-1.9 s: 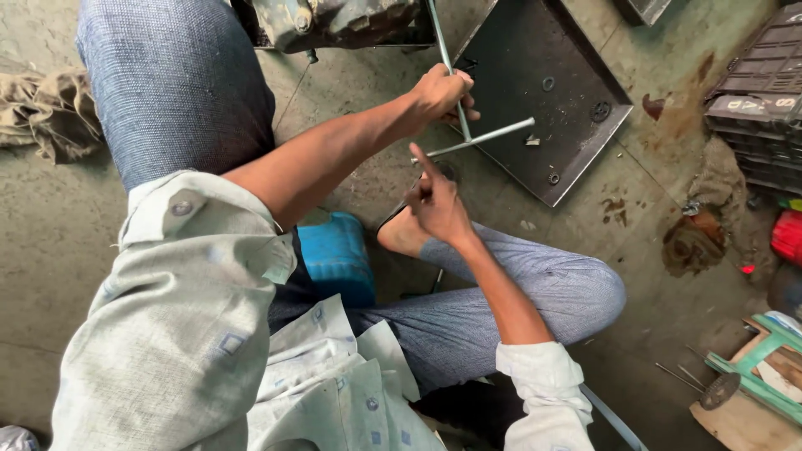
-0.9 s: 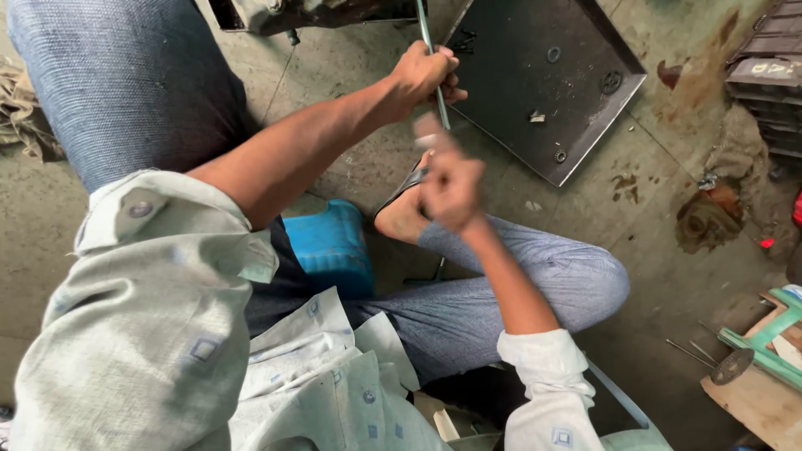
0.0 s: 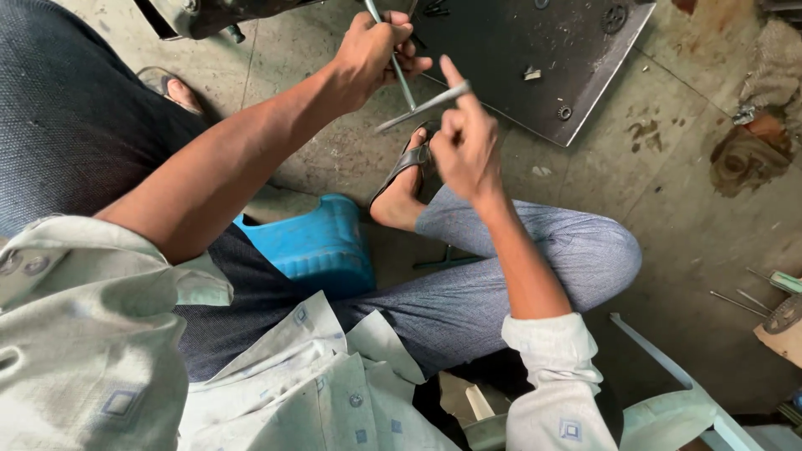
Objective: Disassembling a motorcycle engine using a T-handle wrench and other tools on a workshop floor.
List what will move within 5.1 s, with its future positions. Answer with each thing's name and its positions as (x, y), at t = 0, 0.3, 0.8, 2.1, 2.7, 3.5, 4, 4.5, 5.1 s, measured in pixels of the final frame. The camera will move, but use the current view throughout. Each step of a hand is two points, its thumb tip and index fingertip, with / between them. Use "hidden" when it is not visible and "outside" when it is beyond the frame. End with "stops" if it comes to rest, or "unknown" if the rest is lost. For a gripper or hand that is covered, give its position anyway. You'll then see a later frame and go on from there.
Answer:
left hand: (406, 26)/(406, 28) (406, 20)/(403, 26) (405, 16)/(403, 15) (402, 14)/(397, 9) (401, 9)/(398, 9) (392, 9)/(389, 3) (392, 7)/outside (392, 8)/outside (394, 0)/outside
right hand: (443, 132)/(453, 66) (412, 172)/(402, 113) (421, 148)/(422, 121) (410, 187)/(384, 140) (402, 178)/(412, 108) (443, 147)/(458, 78) (442, 153)/(445, 75) (424, 155)/(413, 90) (407, 188)/(372, 130)

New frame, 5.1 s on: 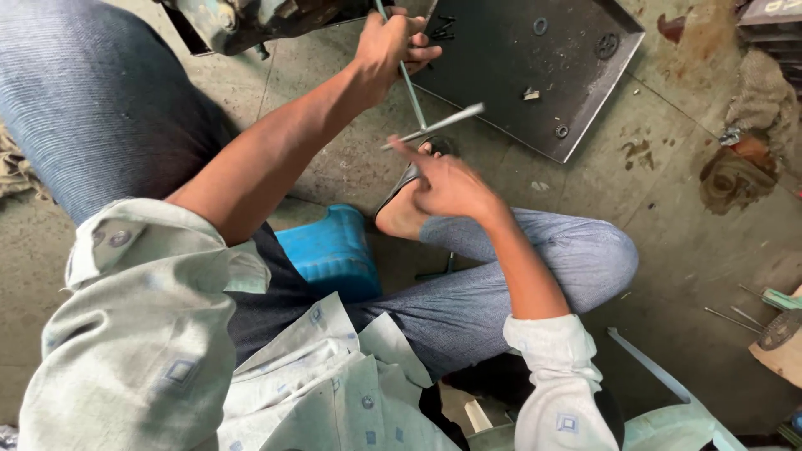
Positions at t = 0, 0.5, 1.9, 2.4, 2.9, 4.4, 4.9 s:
silver T-handle socket wrench: (401, 65) (403, 65) (407, 62) (410, 60) (408, 56) (409, 64) (403, 107)
left hand: (417, 19)/(406, 15) (423, 18)/(410, 19) (430, 13)/(423, 21) (432, 7)/(422, 18) (431, 1)/(421, 16) (440, 28)/(419, 44) (420, 85)/(412, 126)
right hand: (422, 195)/(391, 138) (426, 201)/(403, 163) (439, 176)/(417, 120) (446, 157)/(453, 137) (468, 157)/(475, 92) (506, 115)/(524, 70) outside

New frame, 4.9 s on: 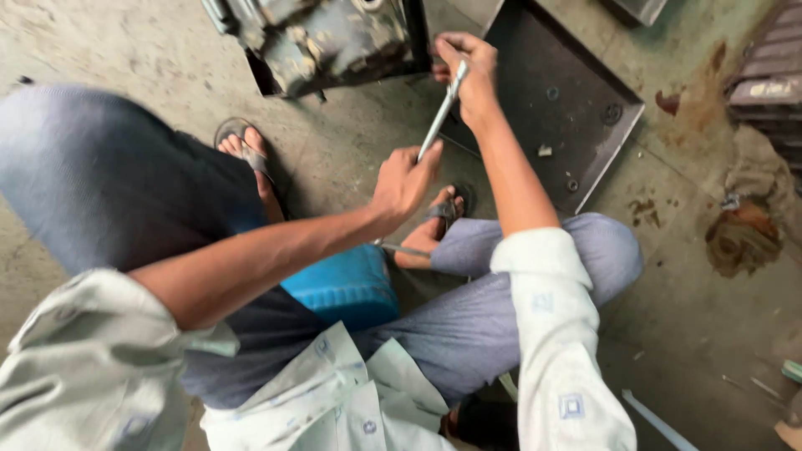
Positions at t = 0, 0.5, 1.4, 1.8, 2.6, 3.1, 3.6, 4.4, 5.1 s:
silver T-handle socket wrench: (419, 160) (369, 180) (376, 181) (361, 183) (357, 175) (356, 174) (357, 172) stops
small dark engine bolt: hidden hidden (492, 80) (471, 130) (455, 128) (467, 110) (456, 116) hidden hidden
left hand: (436, 142)/(426, 177) (385, 167)/(382, 203) (391, 168)/(385, 206) (374, 171)/(370, 207) (371, 163)/(367, 202) (371, 161)/(367, 198) (371, 157)/(369, 195) stops
right hand: (441, 41)/(437, 40) (427, 22)/(421, 20) (497, 83)/(500, 76) (476, 126)/(478, 126) (452, 126)/(456, 123) (470, 106)/(475, 108) (454, 114)/(459, 114) (451, 117)/(459, 92) (450, 114)/(456, 97)

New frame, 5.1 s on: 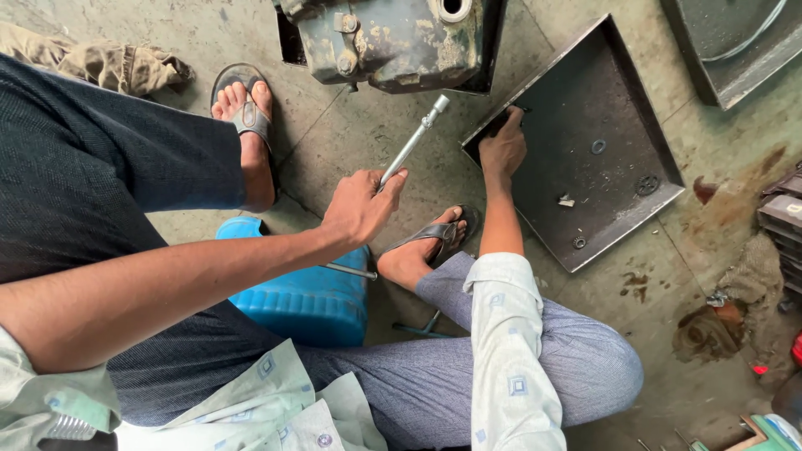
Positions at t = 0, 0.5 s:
right hand: (494, 126)/(508, 111) (507, 134)/(534, 121)

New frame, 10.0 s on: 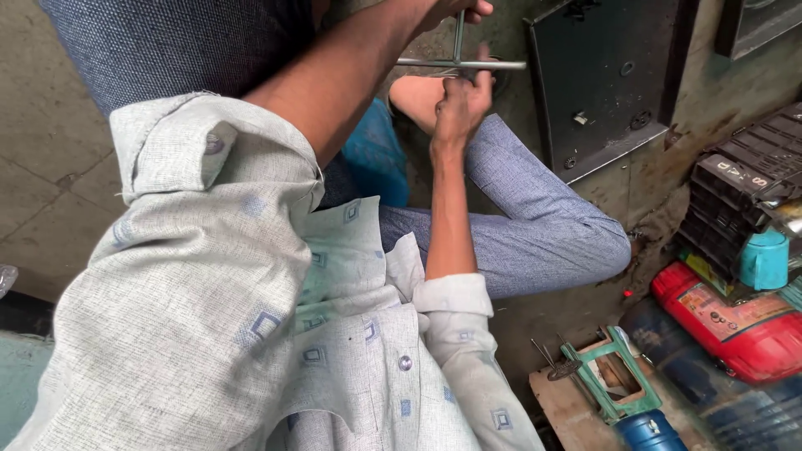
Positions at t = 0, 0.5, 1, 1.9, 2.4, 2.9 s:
silver T-handle socket wrench: (461, 13) (457, 5) outside outside outside outside
right hand: (446, 74)/(465, 58) (422, 83)/(433, 68) (398, 98)/(417, 47) (454, 77)/(456, 69) (410, 88)/(431, 63) (383, 109)/(389, 42)

